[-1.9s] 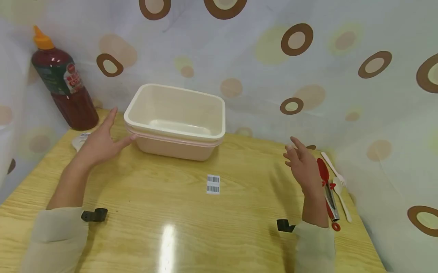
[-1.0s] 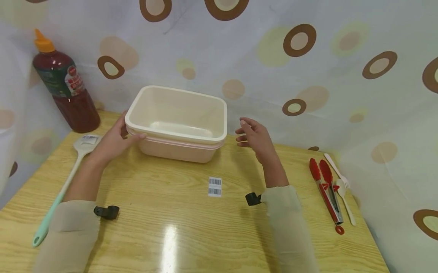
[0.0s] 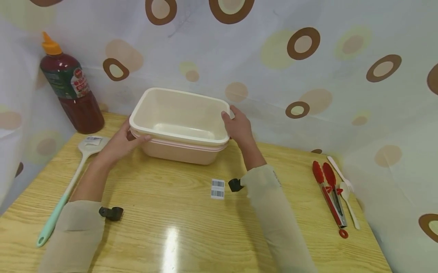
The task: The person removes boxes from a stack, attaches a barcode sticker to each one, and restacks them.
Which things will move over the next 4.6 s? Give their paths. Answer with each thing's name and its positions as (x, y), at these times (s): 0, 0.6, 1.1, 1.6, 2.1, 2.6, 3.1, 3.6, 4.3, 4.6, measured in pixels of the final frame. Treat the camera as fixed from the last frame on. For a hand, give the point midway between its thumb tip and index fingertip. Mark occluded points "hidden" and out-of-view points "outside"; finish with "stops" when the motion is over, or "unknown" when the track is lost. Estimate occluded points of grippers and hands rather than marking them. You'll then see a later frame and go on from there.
cream plastic box: (181, 119) (182, 119) (181, 119) (181, 117) (184, 108) (188, 101) (207, 90) (248, 99) (295, 128) (301, 140)
right hand: (231, 109) (233, 110) (233, 109) (233, 105) (239, 95) (247, 87) (269, 81) (305, 92) (348, 120) (350, 131)

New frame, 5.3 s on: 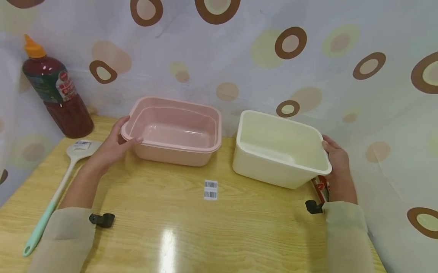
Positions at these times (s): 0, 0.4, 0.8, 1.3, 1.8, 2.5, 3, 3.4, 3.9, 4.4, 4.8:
right hand: (323, 136) (318, 135) (318, 134) (320, 138) (315, 136) (326, 138) (334, 155) (311, 165) (250, 172) (221, 184) (217, 187)

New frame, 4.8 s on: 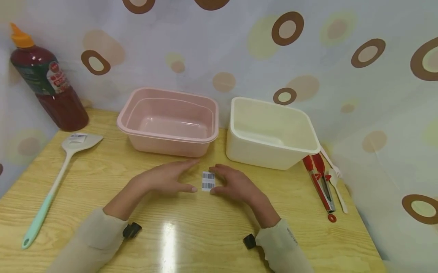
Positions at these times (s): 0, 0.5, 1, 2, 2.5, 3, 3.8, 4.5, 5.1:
barcode sticker: (208, 186) (208, 186) (206, 184) (206, 184) (209, 180) (204, 169) (197, 159) stops
white sticker backing sheet: (208, 181) (208, 181) (207, 179) (207, 180) (209, 179) (204, 168) (198, 160) stops
right hand: (215, 178) (214, 180) (214, 177) (213, 179) (215, 180) (210, 172) (207, 155) stops

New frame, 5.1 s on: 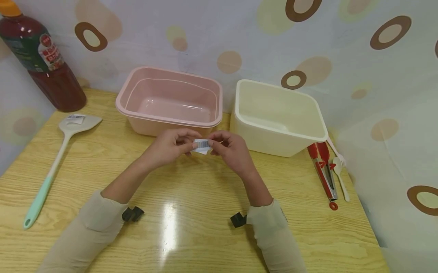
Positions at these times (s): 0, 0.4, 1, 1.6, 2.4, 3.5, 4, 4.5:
white sticker backing sheet: (201, 149) (202, 150) (200, 150) (198, 154) (197, 157) (193, 171) (197, 180) (197, 180)
left hand: (205, 142) (205, 141) (202, 143) (201, 147) (200, 153) (193, 168) (196, 146) (193, 141)

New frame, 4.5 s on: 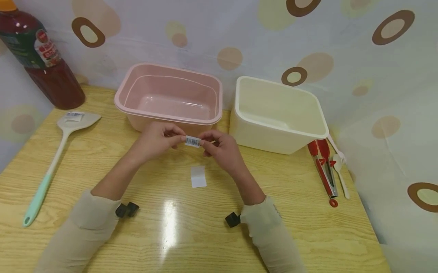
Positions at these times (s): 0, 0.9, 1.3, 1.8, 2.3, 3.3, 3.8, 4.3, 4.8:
barcode sticker: (193, 142) (177, 137) (176, 136) (174, 135) (169, 133) (166, 131) stops
left hand: (193, 138) (178, 135) (176, 133) (174, 133) (170, 131) (166, 129) stops
right hand: (205, 140) (192, 138) (190, 138) (189, 136) (181, 140) (177, 138) stops

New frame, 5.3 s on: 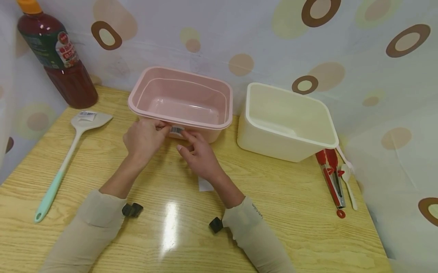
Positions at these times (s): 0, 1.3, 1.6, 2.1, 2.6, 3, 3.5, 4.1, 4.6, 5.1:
left hand: (177, 128) (180, 130) (180, 130) (180, 131) (182, 129) (183, 131) (186, 132) (184, 139) (197, 147) (203, 153)
right hand: (186, 138) (186, 138) (186, 138) (188, 137) (189, 137) (188, 136) (187, 136) (194, 141) (213, 149) (216, 163)

